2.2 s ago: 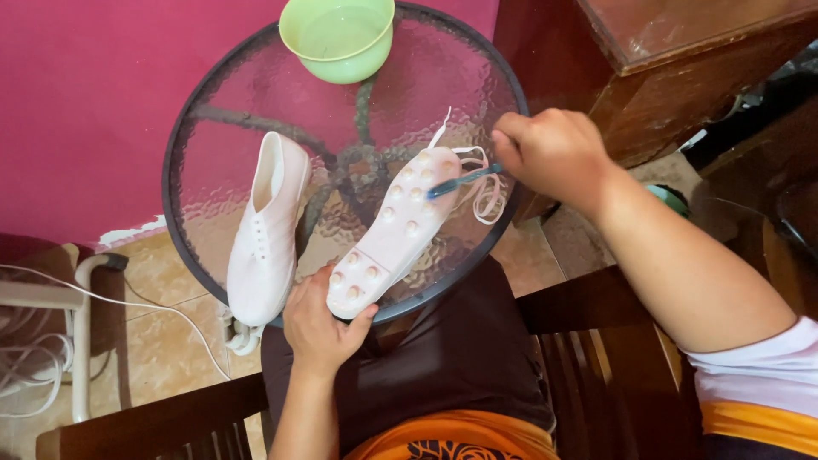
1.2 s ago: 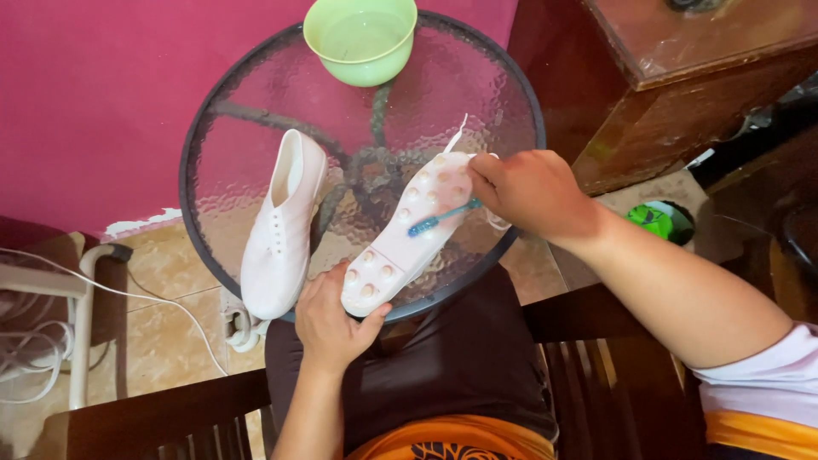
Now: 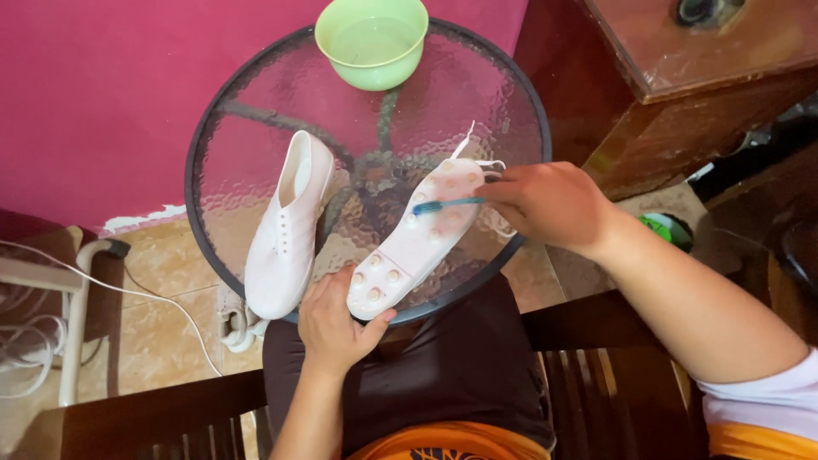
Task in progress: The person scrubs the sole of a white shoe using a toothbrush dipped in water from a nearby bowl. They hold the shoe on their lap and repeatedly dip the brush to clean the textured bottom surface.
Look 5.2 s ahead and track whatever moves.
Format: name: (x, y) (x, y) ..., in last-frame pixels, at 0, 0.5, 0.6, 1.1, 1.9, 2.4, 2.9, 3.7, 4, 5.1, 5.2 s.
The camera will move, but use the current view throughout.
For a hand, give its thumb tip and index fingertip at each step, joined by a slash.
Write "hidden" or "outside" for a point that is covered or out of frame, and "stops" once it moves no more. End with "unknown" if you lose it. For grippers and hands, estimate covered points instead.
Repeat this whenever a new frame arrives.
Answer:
blue toothbrush: (458, 202) (438, 200) (433, 212) (434, 216) (431, 212) (436, 226) (452, 223) (434, 220) (434, 213) (453, 211) (434, 205)
right hand: (494, 203)/(486, 198) (491, 210)/(466, 200) (483, 220)/(459, 210) (485, 220)/(459, 215) (487, 231)/(457, 220) (491, 238)/(466, 238) (502, 236)/(476, 230) (490, 239)/(470, 233) (490, 231)/(461, 221) (508, 222)/(480, 213) (491, 216)/(458, 208)

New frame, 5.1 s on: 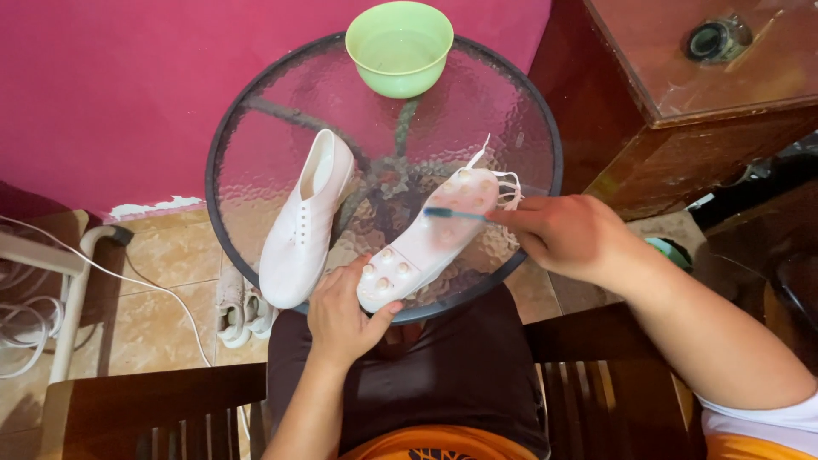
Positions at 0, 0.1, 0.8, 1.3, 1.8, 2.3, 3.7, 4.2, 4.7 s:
blue toothbrush: (469, 216) (452, 209) (469, 217) (463, 195) (470, 213) (460, 210) (481, 215) (471, 220) (469, 216)
left hand: (405, 304)/(370, 259) (404, 305)/(370, 260) (409, 286)/(382, 248) (407, 282)/(378, 248) (412, 288)/(378, 250) stops
right hand: (522, 230)/(495, 220) (506, 222)/(474, 213) (519, 224)/(491, 220) (512, 216)/(488, 200) (515, 227)/(495, 223) (516, 222)/(489, 217) (535, 230)/(510, 225) (522, 228)/(496, 225) (517, 228)/(496, 225)

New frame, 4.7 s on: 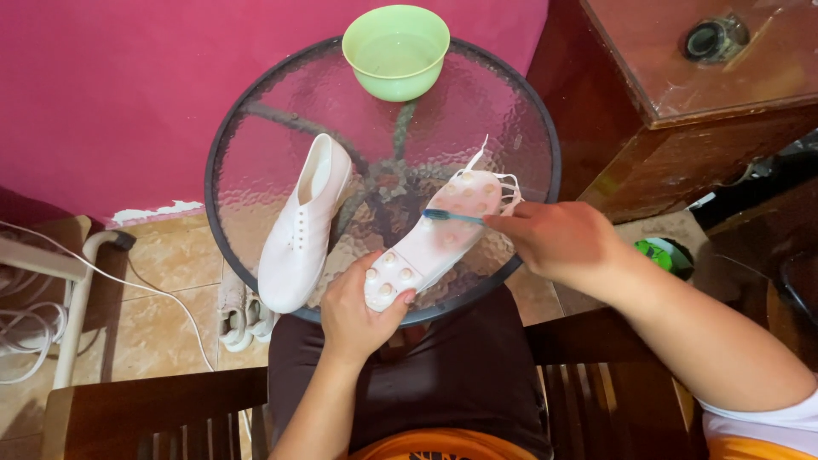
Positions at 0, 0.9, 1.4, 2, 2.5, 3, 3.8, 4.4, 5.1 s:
blue toothbrush: (467, 218) (464, 208) (454, 215) (452, 212) (471, 207) (461, 215) (476, 210) (467, 220) (458, 198)
right hand: (514, 230)/(494, 227) (512, 227)/(487, 217) (506, 235)/(480, 221) (504, 232)/(480, 217) (523, 228)/(500, 217) (520, 234)/(497, 223) (531, 229)/(505, 222) (512, 238)/(489, 227) (510, 232)/(487, 209)

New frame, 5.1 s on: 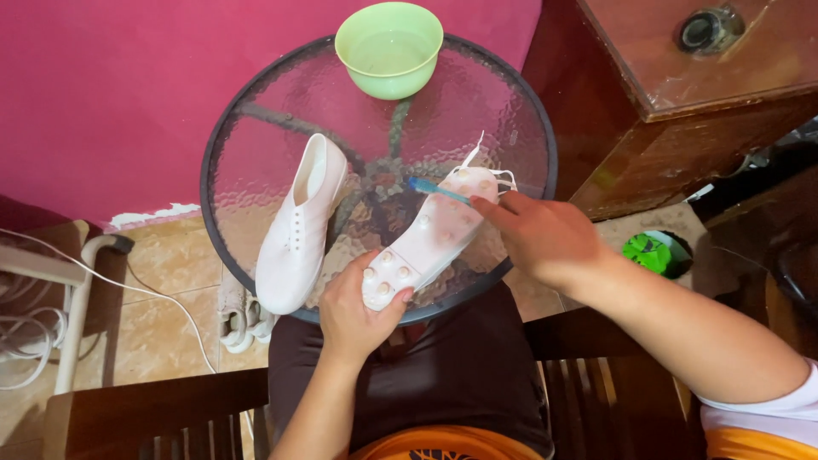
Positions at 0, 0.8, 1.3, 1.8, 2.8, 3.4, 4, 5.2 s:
blue toothbrush: (454, 195) (452, 210) (448, 212) (445, 212) (444, 221) (445, 215) (440, 215) (462, 207)
right hand: (507, 229)/(483, 206) (506, 237)/(484, 218) (501, 237)/(479, 217) (493, 242)/(477, 224) (495, 240)/(477, 226) (497, 231)/(474, 220) (497, 233)/(471, 222) (513, 224)/(486, 209)

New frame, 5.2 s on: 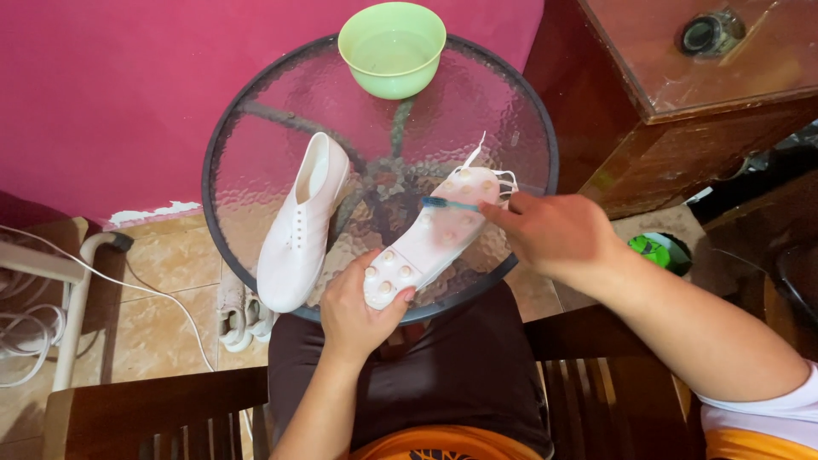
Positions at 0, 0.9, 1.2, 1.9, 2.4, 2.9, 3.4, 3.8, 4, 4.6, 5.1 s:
white studded shoe with laces: (432, 238) (428, 235) (427, 234) (430, 234) (433, 234) (429, 232) (426, 231) (428, 235) (427, 233) (416, 235) (417, 231)
blue toothbrush: (464, 207) (471, 194) (463, 214) (474, 198) (448, 35) (423, 27) (432, 28) (460, 28) (460, 25) (482, 195) (480, 212)
right hand: (515, 224)/(488, 209) (532, 219)/(507, 207) (524, 232)/(502, 227) (530, 215)/(506, 207) (493, 52)/(484, 46) (460, 29)/(456, 43) (465, 23)/(464, 35) (482, 33)/(488, 29) (493, 44)/(483, 44) (533, 225)/(512, 211) (522, 227)/(508, 213)

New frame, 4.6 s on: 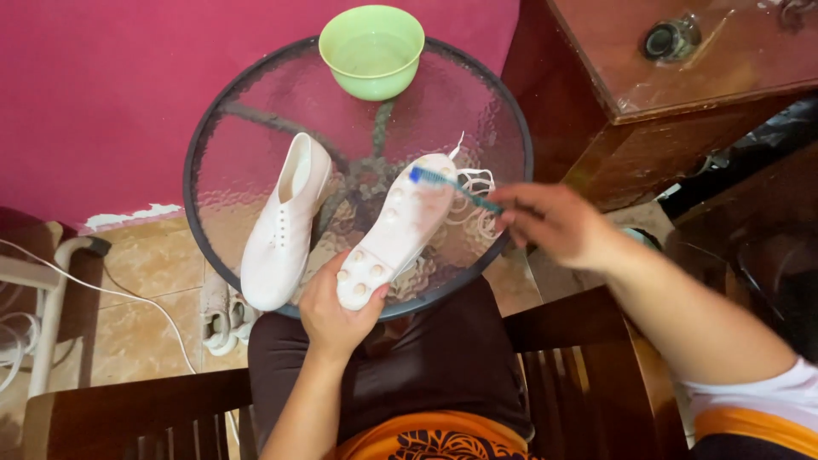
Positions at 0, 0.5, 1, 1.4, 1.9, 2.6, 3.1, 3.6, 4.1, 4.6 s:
blue toothbrush: (460, 190) (459, 208) (473, 192) (458, 212) (455, 213) (466, 195) (457, 205) (456, 201) (460, 196) (468, 189)

